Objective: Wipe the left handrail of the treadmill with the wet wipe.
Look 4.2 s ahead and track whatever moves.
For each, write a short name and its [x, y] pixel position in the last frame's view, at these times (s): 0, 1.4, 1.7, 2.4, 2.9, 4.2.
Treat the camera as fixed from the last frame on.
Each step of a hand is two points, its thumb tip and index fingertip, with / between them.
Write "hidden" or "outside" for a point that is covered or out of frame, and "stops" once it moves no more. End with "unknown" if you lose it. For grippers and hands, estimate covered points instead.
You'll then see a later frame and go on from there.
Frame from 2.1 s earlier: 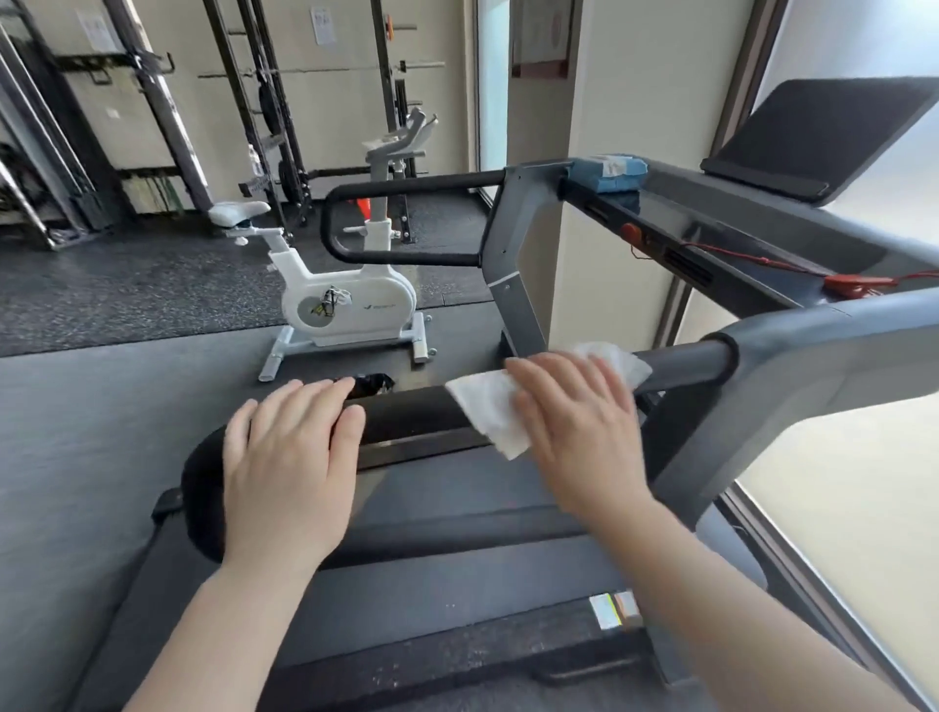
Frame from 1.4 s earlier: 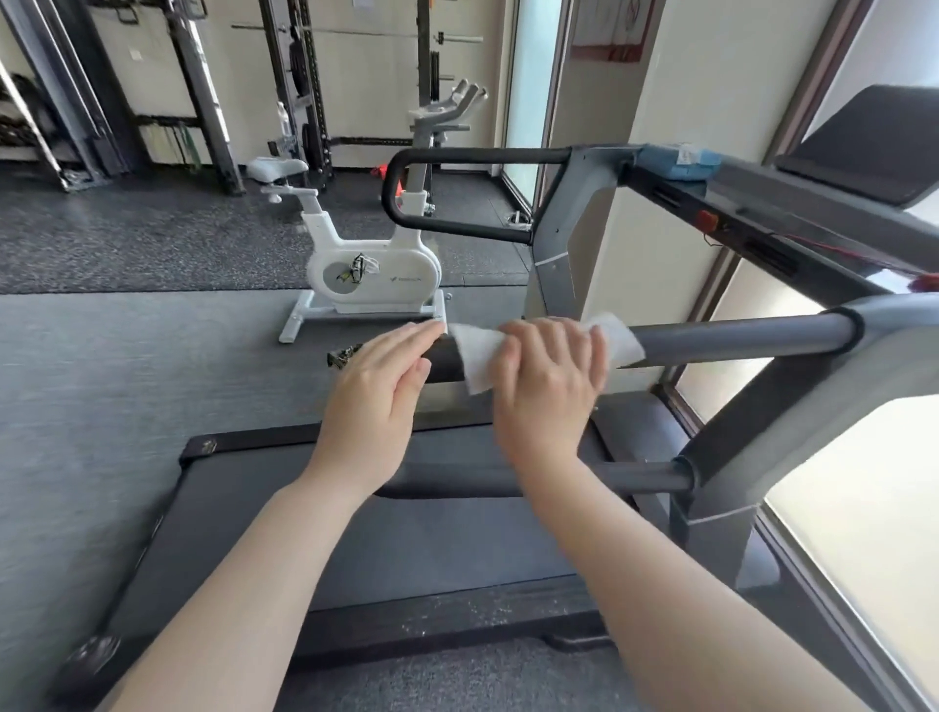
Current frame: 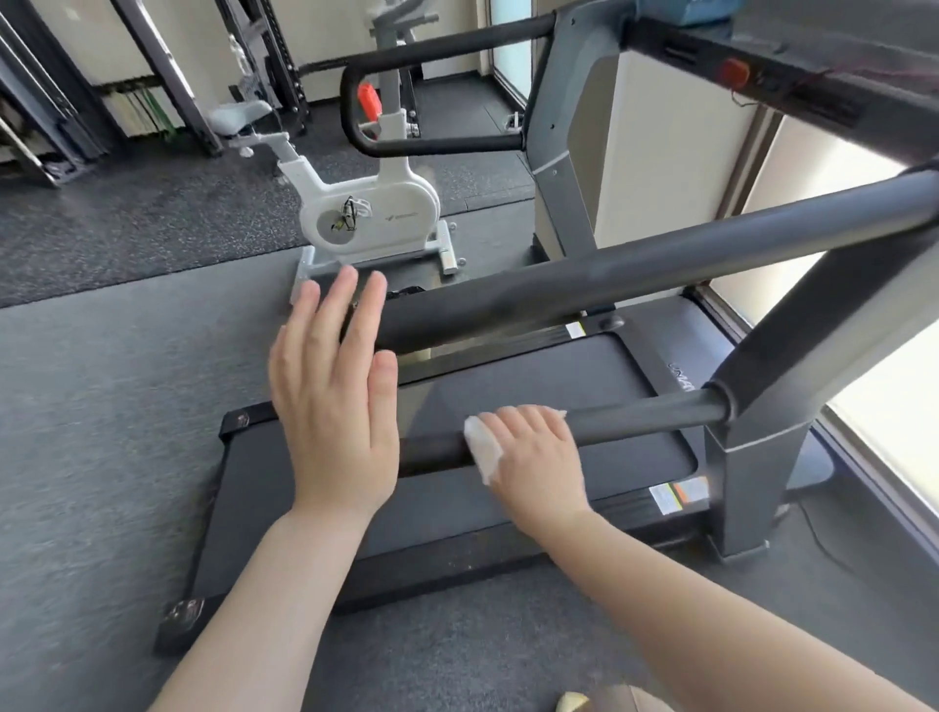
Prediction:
white wet wipe: [496, 442] hidden hidden [504, 255] [481, 271] [287, 314]

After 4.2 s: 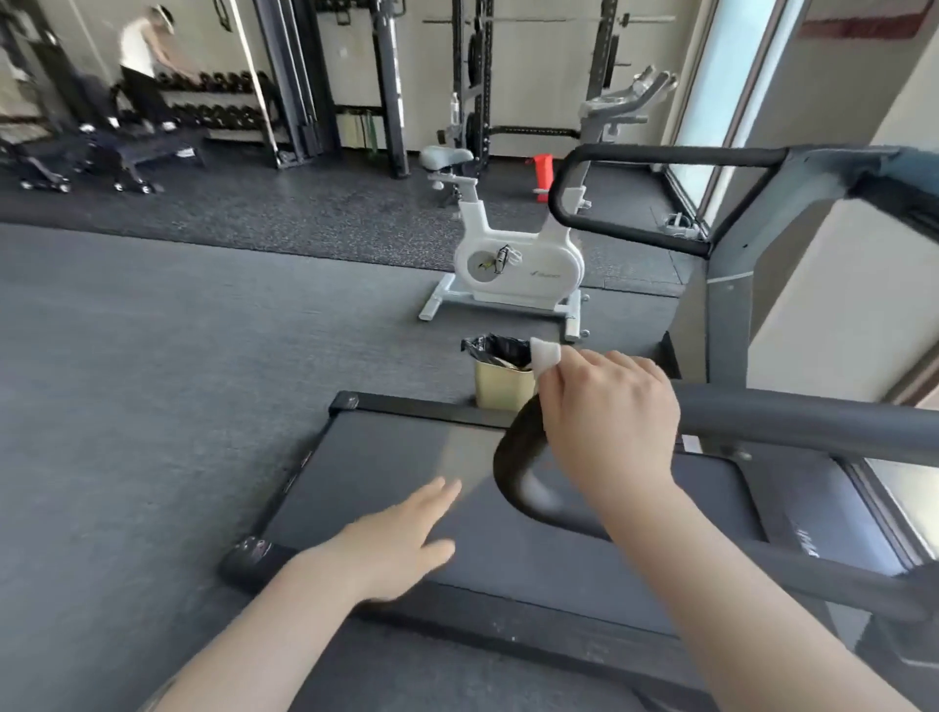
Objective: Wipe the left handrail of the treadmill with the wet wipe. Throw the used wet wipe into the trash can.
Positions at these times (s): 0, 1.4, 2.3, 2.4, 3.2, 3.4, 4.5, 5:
white wet wipe: [547, 358] [170, 447] [168, 289] [189, 275] [315, 199] [333, 185] [482, 184] [518, 177]
left hand: [451, 535]/[463, 476] [40, 430]/[57, 432] [118, 283]/[125, 286] [145, 276]/[156, 282] [301, 194]/[307, 199] [333, 179]/[338, 183] [494, 173]/[500, 181] [542, 175]/[545, 182]
right hand: [570, 390]/[571, 404] [182, 427]/[191, 436] [181, 280]/[170, 288] [204, 269]/[190, 272] [325, 195]/[313, 198] [342, 181]/[332, 183] [487, 180]/[481, 184] [515, 169]/[515, 178]

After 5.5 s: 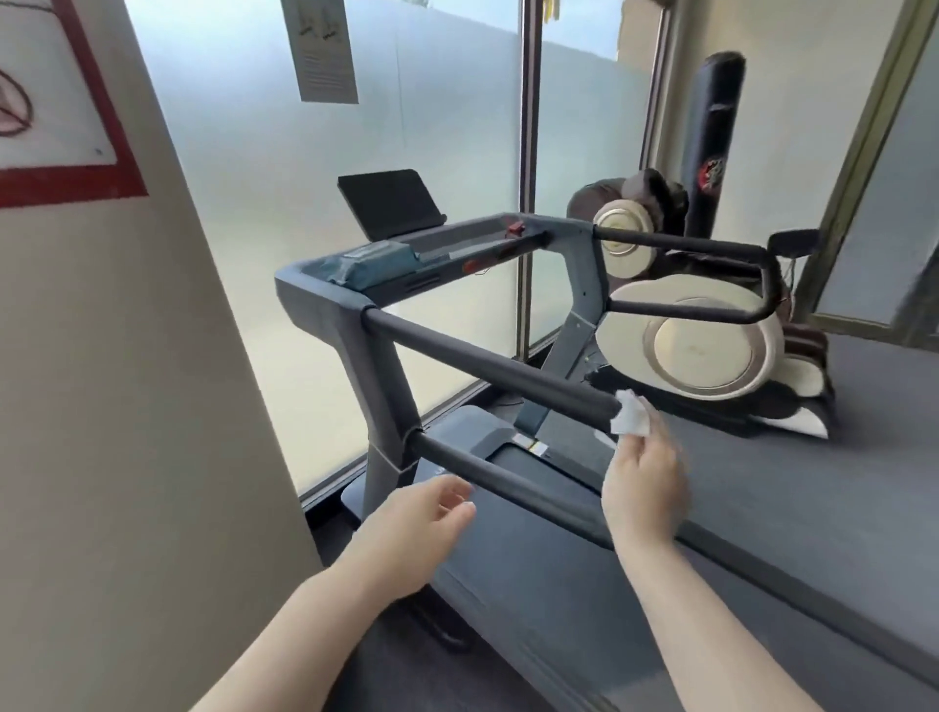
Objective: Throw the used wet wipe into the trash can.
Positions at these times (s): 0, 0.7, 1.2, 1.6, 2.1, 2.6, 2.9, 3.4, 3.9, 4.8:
white wet wipe: [629, 417] [463, 338] [392, 314] [390, 317] [403, 374] [506, 477] [499, 469] [619, 517] [654, 538] outside
left hand: [472, 500]/[481, 489] [400, 324]/[417, 305] [350, 295]/[368, 289] [342, 291]/[362, 287] [377, 358]/[373, 316] [425, 432]/[447, 403] [458, 474]/[478, 437] [501, 502]/[527, 459] [600, 566]/[614, 499] outside
right hand: [643, 413]/[622, 387] [470, 339]/[458, 356] [396, 313]/[395, 331] [390, 313]/[395, 325] [388, 392]/[407, 373] [497, 474]/[506, 470] [485, 482]/[495, 463] [592, 556]/[603, 516] [688, 547]/[663, 560] outside

